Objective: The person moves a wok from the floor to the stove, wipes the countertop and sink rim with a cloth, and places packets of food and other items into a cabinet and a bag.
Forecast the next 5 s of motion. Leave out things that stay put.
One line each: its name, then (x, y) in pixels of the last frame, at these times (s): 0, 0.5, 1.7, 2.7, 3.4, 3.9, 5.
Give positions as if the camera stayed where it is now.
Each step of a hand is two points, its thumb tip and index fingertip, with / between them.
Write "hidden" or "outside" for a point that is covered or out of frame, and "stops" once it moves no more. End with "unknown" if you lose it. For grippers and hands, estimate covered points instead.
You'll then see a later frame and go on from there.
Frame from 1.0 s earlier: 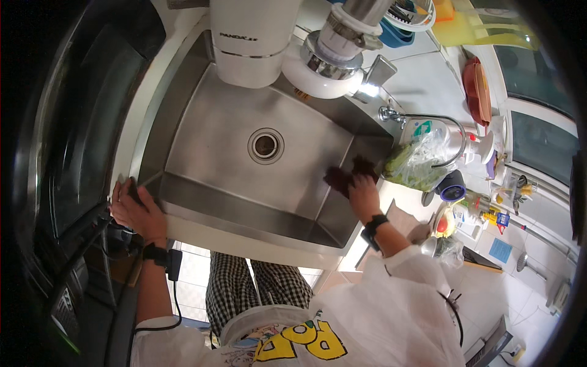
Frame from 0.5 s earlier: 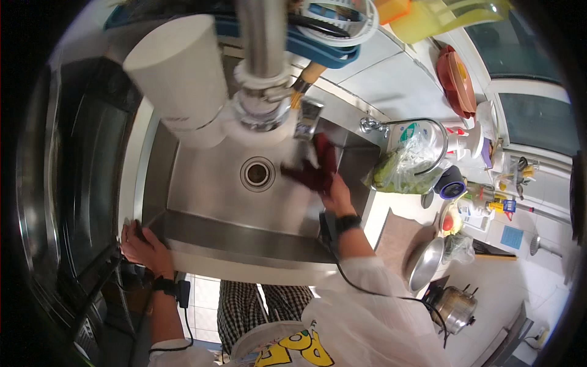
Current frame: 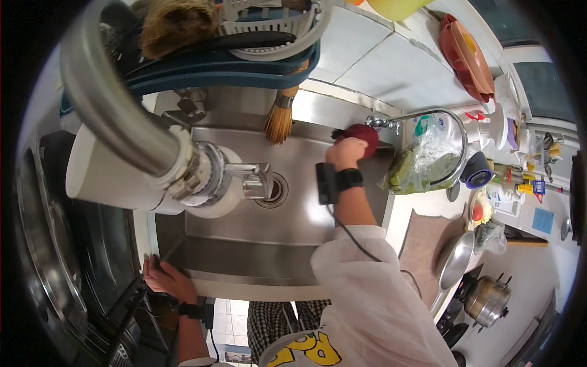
dark red cloth: (360, 139) (264, 142) (314, 149) (195, 128) hidden hidden (353, 236)
right hand: (332, 153)/(344, 151) (267, 152)/(272, 148) (295, 140)/(306, 137) (202, 137)/(198, 121) (221, 146)/(210, 132) (227, 162)/(220, 139) (374, 236)/(374, 226)

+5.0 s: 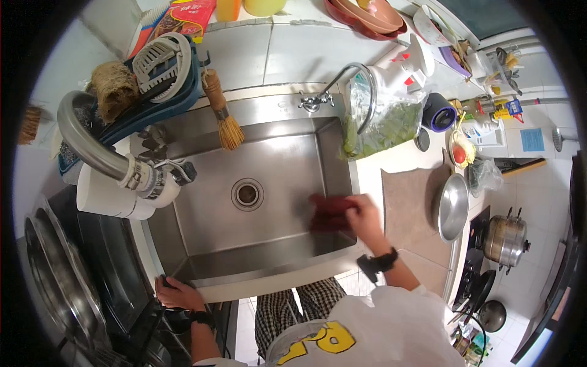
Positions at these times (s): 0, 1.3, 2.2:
dark red cloth: (331, 213) (319, 200) (303, 169)
right hand: (351, 207)/(349, 198) (322, 209)/(328, 198) (309, 173)/(318, 164)

